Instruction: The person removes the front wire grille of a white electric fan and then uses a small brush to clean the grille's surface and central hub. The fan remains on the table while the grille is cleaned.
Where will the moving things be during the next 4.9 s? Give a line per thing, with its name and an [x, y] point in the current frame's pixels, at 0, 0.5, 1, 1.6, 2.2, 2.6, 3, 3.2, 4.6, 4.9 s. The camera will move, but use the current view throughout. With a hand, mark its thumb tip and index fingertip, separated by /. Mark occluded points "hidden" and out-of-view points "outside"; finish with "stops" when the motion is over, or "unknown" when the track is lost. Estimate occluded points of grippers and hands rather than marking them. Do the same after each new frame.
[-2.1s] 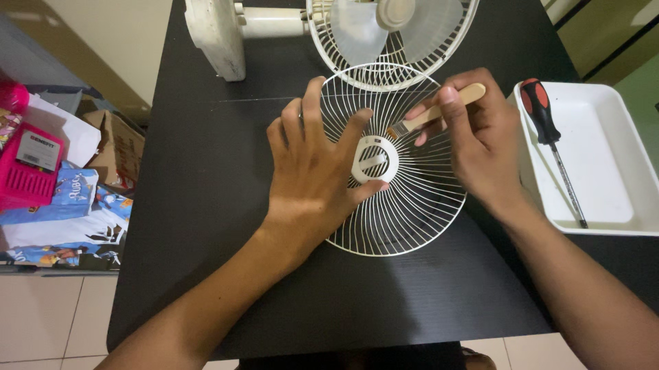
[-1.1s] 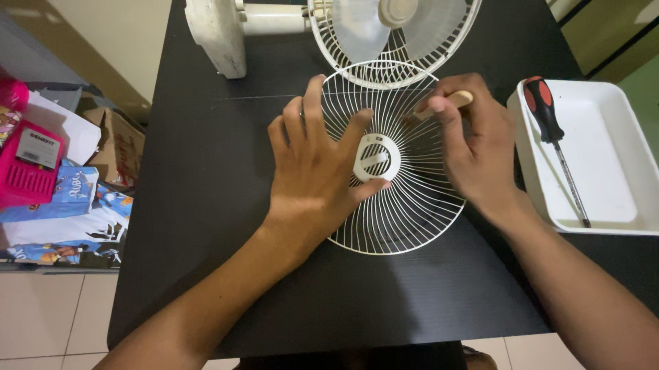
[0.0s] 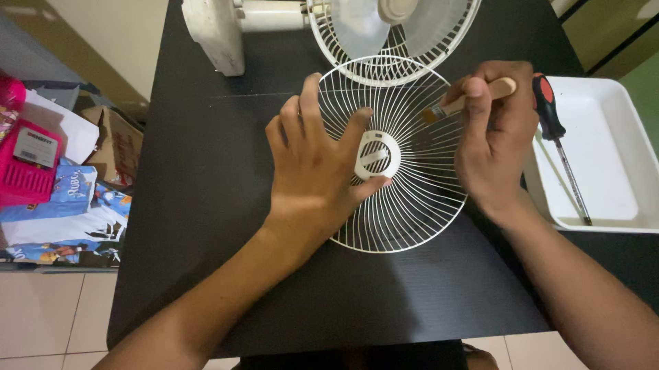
round white wire fan grille: [376, 156] [371, 155] [370, 155] [370, 151] [368, 152] [369, 149] [368, 147] [369, 148] [369, 143] [366, 141]
small brush with wooden handle: [466, 101] [431, 111] [435, 109] [460, 95] [431, 111] [436, 109] [469, 96] [450, 103] [433, 113] [433, 115]
left hand: [386, 182]/[368, 110] [384, 177]/[361, 110] [382, 177]/[361, 110] [384, 177]/[358, 113] [386, 174]/[357, 109] [383, 174]/[359, 109] [384, 171]/[362, 126] [382, 171]/[361, 127] [384, 167]/[359, 124] [383, 166]/[358, 121]
right hand: [477, 81]/[469, 87] [436, 96]/[428, 100] [451, 85]/[437, 97] [466, 75]/[461, 90] [437, 93]/[427, 100] [452, 87]/[439, 99] [489, 65]/[479, 80] [458, 79]/[454, 87] [427, 103]/[435, 100] [431, 106]/[433, 105]

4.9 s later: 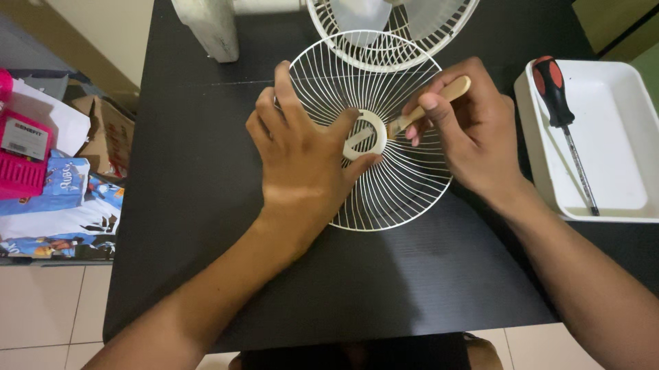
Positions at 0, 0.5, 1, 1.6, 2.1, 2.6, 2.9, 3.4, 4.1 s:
small brush with wooden handle: [428, 107] [446, 98] [433, 97] [448, 83] [430, 101] [434, 98] [450, 82] [418, 94] [412, 103]
left hand: [379, 160]/[353, 114] [380, 159]/[352, 115] [380, 159]/[353, 116] [378, 156]/[350, 113] [377, 159]/[350, 115] [375, 157]/[350, 116] [372, 155]/[345, 114] [370, 159]/[340, 111] [331, 109]/[319, 42]
right hand: [426, 97]/[429, 96] [459, 81]/[451, 87] [444, 75]/[435, 87] [443, 76]/[461, 63] [428, 89]/[427, 90] [440, 79]/[437, 83] [452, 81]/[440, 79] [411, 103]/[402, 94] [418, 131]/[398, 107]

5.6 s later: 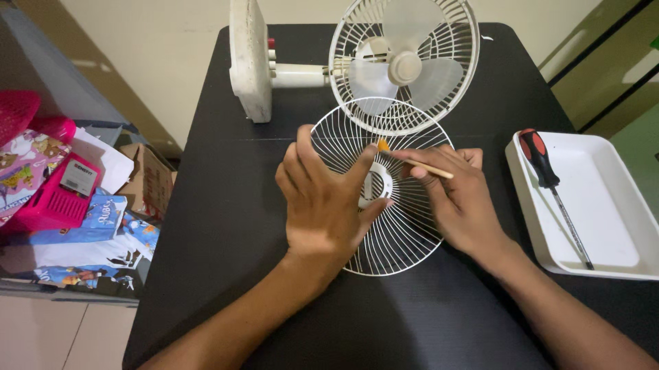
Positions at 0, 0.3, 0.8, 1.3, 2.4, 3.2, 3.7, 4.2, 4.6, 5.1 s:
small brush with wooden handle: [414, 161] [419, 161] [424, 159] [451, 139] [452, 145] [438, 155] [437, 155] [453, 149] [430, 164] [434, 162]
left hand: [386, 202]/[373, 145] [385, 203]/[372, 150] [388, 204]/[365, 154] [388, 199]/[369, 151] [388, 203]/[371, 162] [387, 202]/[370, 162] [389, 203]/[370, 161] [387, 203]/[370, 163] [386, 204]/[367, 162] [386, 204]/[365, 165]
right hand: [414, 169]/[394, 150] [423, 161]/[399, 162] [423, 160]/[408, 153] [446, 137]/[443, 135] [449, 139]/[440, 143] [433, 151]/[427, 151] [434, 152]/[423, 155] [445, 143]/[443, 147] [424, 161]/[420, 165] [431, 158]/[421, 164]

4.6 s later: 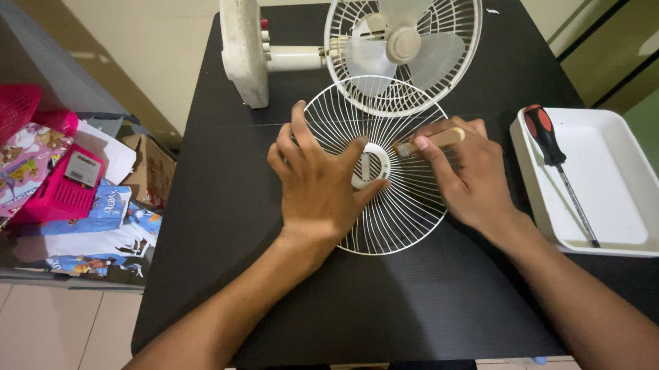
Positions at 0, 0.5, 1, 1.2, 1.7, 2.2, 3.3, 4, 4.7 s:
small brush with wooden handle: [427, 143] [432, 141] [438, 141] [432, 145] [431, 144] [443, 141] [422, 154] [434, 155] [416, 167]
right hand: [421, 141]/[418, 145] [428, 137]/[419, 144] [433, 132]/[431, 134] [422, 141]/[421, 143] [427, 139]/[419, 142] [432, 135]/[432, 136] [409, 157]/[407, 151] [422, 150]/[427, 151] [403, 174]/[401, 166]

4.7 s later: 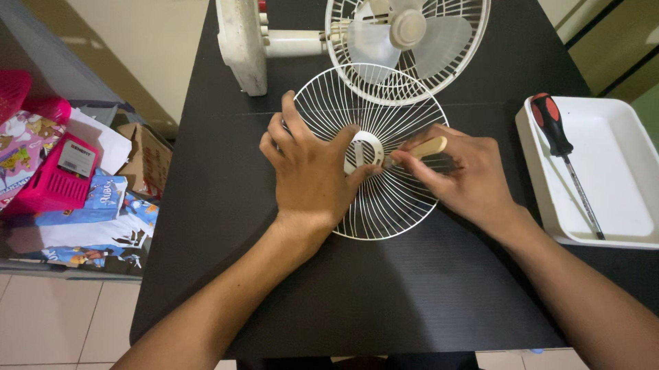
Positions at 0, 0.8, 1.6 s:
small brush with wooden handle: [417, 153] [408, 170] [442, 137]
left hand: [374, 168]/[353, 133] [366, 165]/[354, 133] [361, 158]/[355, 132]
right hand: [403, 161]/[401, 152] [404, 178]/[395, 178] [431, 132]/[431, 134]

